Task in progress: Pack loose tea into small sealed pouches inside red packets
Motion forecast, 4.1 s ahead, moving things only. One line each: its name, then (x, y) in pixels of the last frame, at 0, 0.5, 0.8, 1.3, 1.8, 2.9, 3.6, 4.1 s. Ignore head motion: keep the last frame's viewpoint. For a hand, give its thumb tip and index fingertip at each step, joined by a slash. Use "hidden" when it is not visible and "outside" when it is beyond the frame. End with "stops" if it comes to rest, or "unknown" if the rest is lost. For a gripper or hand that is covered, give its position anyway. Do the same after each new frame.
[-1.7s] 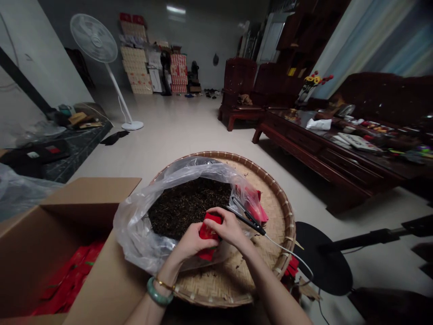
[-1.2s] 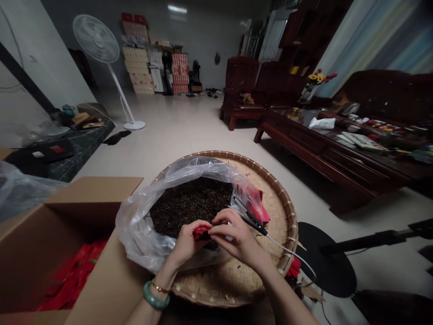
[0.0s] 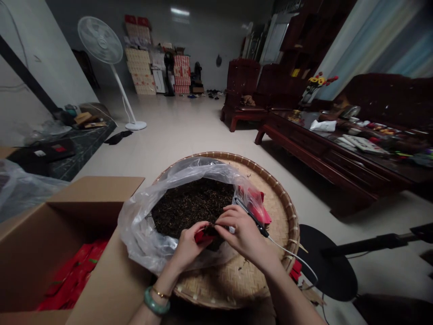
black handheld heat sealer: (254, 221) (254, 221) (254, 221) (254, 221) (254, 221) (240, 214) (224, 217) (223, 214)
left hand: (211, 239)/(211, 225) (207, 240)/(211, 226) (202, 246)/(212, 228) (209, 241)/(211, 227) (212, 240)/(212, 237) (215, 229)/(211, 223) (219, 242)/(215, 235) (208, 223)/(216, 223)
right hand: (216, 226)/(213, 228) (213, 237)/(203, 227) (210, 236)/(205, 241) (214, 244)/(210, 238) (210, 231)/(206, 227) (239, 217)/(242, 204) (213, 222)/(210, 215) (215, 218)/(213, 214)

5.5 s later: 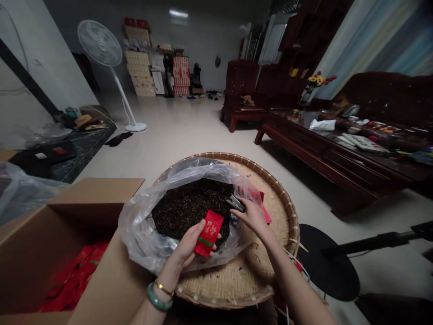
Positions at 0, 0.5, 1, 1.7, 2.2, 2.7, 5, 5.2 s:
red tea packet with green stripe: (209, 234) (208, 238) (69, 200) hidden hidden hidden hidden hidden
black handheld heat sealer: (239, 207) (247, 220) stops
stack of flat red packets: (260, 206) (260, 206) (260, 208) (257, 207) (267, 206) (279, 205) (199, 235) (199, 238)
left hand: (206, 220)/(216, 228) (210, 221)/(217, 227) (118, 214)/(157, 188) (203, 219)/(203, 215) (203, 221)/(203, 217) (200, 223)/(200, 217) (199, 227)/(197, 220) (203, 228)/(200, 219)
right hand: (232, 211)/(236, 200) (211, 212)/(212, 219) (266, 200)/(263, 200) (262, 211)/(265, 208) unknown

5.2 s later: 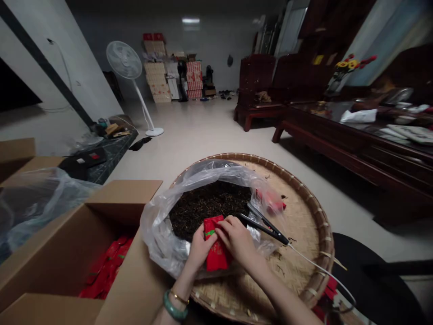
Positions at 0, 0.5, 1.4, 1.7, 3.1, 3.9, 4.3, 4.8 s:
stack of flat red packets: (216, 243) (206, 246) (199, 208) stops
red tea packet with green stripe: hidden (218, 239) (225, 237) (225, 239) (223, 241) (225, 234) (225, 239) (230, 232)
left hand: (220, 232)/(217, 223) (211, 233)/(209, 214) (224, 229)/(220, 216) (224, 234)/(222, 225) (229, 243)/(232, 231) (217, 229)/(222, 228) (217, 231)/(223, 225) (223, 242)/(228, 223)
right hand: (219, 229)/(216, 227) (229, 227)/(231, 220) (228, 223)/(225, 211) (233, 240)/(230, 242) (231, 226)/(227, 219) (231, 232)/(226, 228) (230, 232)/(221, 238) (231, 226)/(224, 236)

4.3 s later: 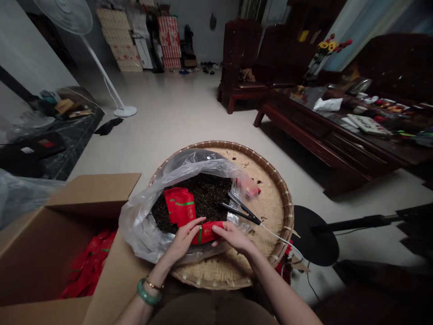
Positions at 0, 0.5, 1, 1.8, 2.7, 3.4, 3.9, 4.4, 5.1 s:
red tea packet with green stripe: (207, 233) (211, 226) (199, 226) (194, 224) (195, 225) (196, 227) (200, 228) (209, 217) (210, 216)
handful of dark loose tea leaves: hidden hidden hidden (215, 222) (216, 218) (215, 222) (219, 220) (229, 210) (224, 219)
left hand: (200, 226)/(205, 219) (205, 235)/(209, 219) (204, 228)/(203, 217) (200, 229)/(196, 217) (200, 230)/(195, 217) (202, 229)/(202, 220) (197, 227)/(204, 215) (195, 211)/(200, 202) (211, 222)/(213, 221)
right hand: (212, 228)/(204, 232) (212, 222)/(206, 230) (221, 218)/(215, 214) (215, 228)/(212, 222) (221, 212)/(215, 211) (216, 213)/(213, 213) (226, 214)/(220, 210) (227, 215)/(228, 199) (223, 219)/(224, 211)

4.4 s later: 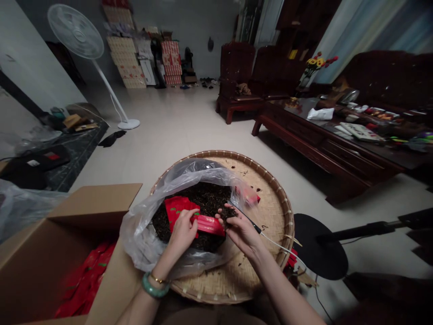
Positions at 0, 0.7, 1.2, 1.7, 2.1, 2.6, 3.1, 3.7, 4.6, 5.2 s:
red tea packet with green stripe: (208, 225) (209, 223) (209, 225) (210, 227) (210, 228) (211, 229) (207, 234) stops
handful of dark loose tea leaves: (228, 217) (224, 227) (224, 217) (221, 216) (218, 215) (217, 219) (216, 222) (213, 226) hidden hidden
left hand: (195, 219)/(200, 210) (211, 229)/(212, 228) (217, 229)/(216, 228) (213, 228)/(216, 229) (213, 224)/(213, 223) (212, 225)/(213, 225) (212, 230)/(210, 229) (209, 231)/(209, 231) (211, 237)/(208, 237) (206, 237)/(208, 232)
right hand: (226, 221)/(227, 206) (223, 226)/(224, 218) (228, 219)/(226, 205) (224, 223)/(220, 203) (219, 220)/(217, 203) (219, 219)/(213, 216) (220, 223)/(216, 224) (214, 236)/(211, 230) (211, 228)/(213, 231) (223, 228)/(217, 227)

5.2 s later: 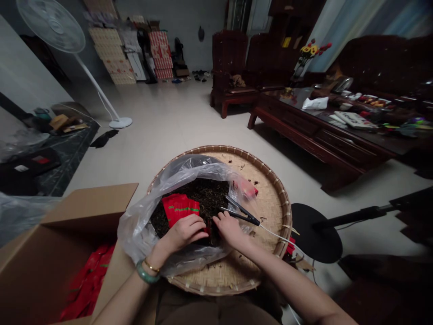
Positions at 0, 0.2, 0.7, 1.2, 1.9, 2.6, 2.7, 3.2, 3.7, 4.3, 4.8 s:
red tea packet with green stripe: (205, 231) (206, 228) (205, 231) (207, 233) (205, 229) (203, 229) (202, 229) (200, 226) (201, 227) (201, 227) (196, 225)
left hand: (205, 233)/(208, 229) (199, 228)/(207, 225) (200, 229)/(204, 228) (200, 228)/(206, 227) (203, 230)/(208, 229) (203, 230)/(205, 228) (203, 231)/(206, 230) (209, 239)/(209, 215) (211, 234)/(211, 230) (210, 233)/(209, 226) (205, 232)/(204, 214)
right hand: (222, 224)/(217, 223) (217, 224)/(216, 222) (218, 223)/(215, 223) (216, 217)/(215, 214) (212, 225)/(205, 219) (208, 237)/(205, 228) (207, 242)/(207, 235) (208, 235)/(204, 237) (208, 229)/(195, 222) (210, 212)/(206, 211) (203, 229)/(196, 225)

